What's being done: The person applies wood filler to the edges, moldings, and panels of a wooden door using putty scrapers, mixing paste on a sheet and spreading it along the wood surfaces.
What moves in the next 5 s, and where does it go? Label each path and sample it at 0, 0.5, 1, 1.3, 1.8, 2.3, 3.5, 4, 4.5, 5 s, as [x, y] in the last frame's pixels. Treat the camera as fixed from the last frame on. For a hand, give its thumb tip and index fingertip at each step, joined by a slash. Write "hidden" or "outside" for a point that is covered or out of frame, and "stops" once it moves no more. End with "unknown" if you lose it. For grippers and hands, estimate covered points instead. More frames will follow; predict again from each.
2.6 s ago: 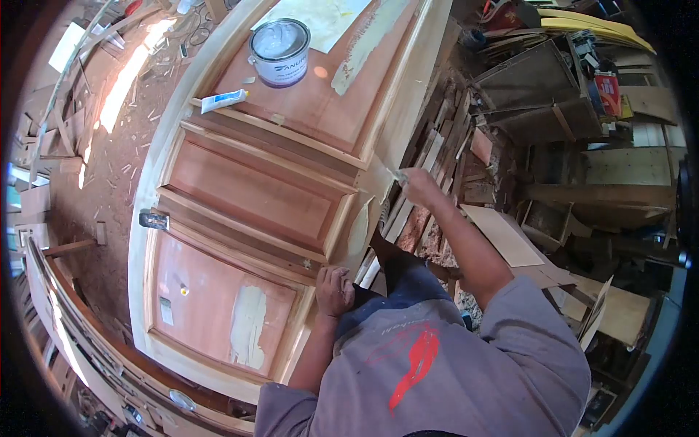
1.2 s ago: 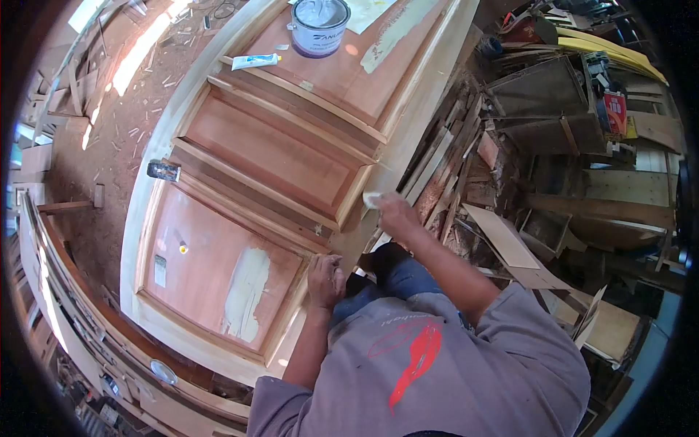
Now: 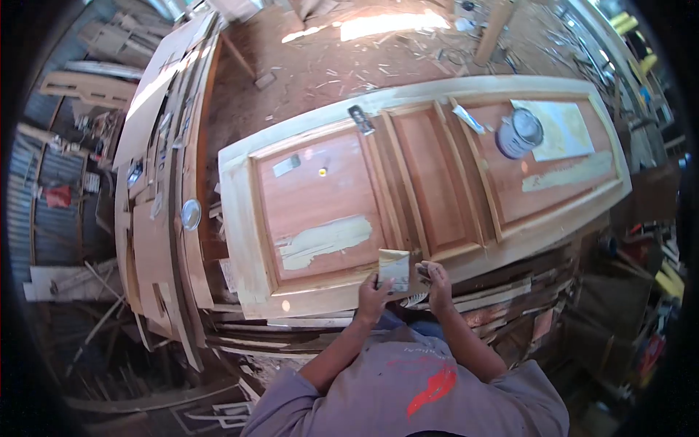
wide putty scraper: [393, 270] [316, 265] [302, 252] [322, 232] [430, 261] [456, 243] [456, 262] [447, 252] [441, 245] [443, 240]
narrow putty scraper: [289, 164] [290, 164] [298, 177] [368, 204] [456, 239] [513, 246] [458, 141] [461, 121] [451, 117] [458, 137]
left hand: [392, 277]/[391, 272] [312, 273]/[316, 272] [300, 259]/[304, 258] [323, 244]/[325, 238] [429, 268]/[430, 251] [444, 262]/[451, 246] [455, 269]/[450, 262] [445, 259]/[443, 253] [440, 251]/[439, 247] [440, 247]/[439, 242]
right hand: [430, 266]/[424, 263] [302, 174]/[295, 164] [296, 174]/[296, 168] [367, 201]/[369, 196] [483, 245]/[476, 235] [531, 258]/[526, 246] [468, 156]/[463, 150] [462, 120]/[460, 117] [462, 120]/[451, 114] [465, 140]/[465, 142]

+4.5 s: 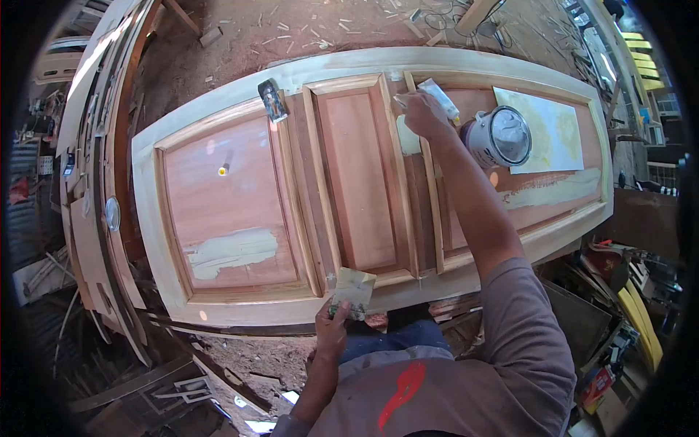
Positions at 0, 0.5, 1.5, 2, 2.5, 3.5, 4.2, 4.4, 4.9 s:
wide putty scraper: [352, 293] [354, 289] [356, 298] [353, 301] [356, 304] [387, 336] [365, 310] [351, 295] [332, 281]
narrow putty scraper: [402, 101] [407, 130] [427, 238] [400, 106] [415, 178] [431, 282] [427, 198] [414, 129] [408, 139]
left hand: [347, 303]/[349, 293] [348, 299]/[350, 288] [347, 306]/[351, 294] [344, 310]/[347, 299] [348, 314]/[350, 303] [382, 347]/[380, 332] [359, 321]/[359, 306] [345, 306]/[347, 293] [325, 292]/[327, 278]
right hand: [413, 111]/[400, 100] [414, 140]/[414, 142] [439, 247]/[429, 237] [410, 113]/[398, 107] [426, 188]/[420, 184] [435, 298]/[427, 285] [437, 211]/[424, 196] [420, 143]/[413, 136] [412, 150]/[413, 151]

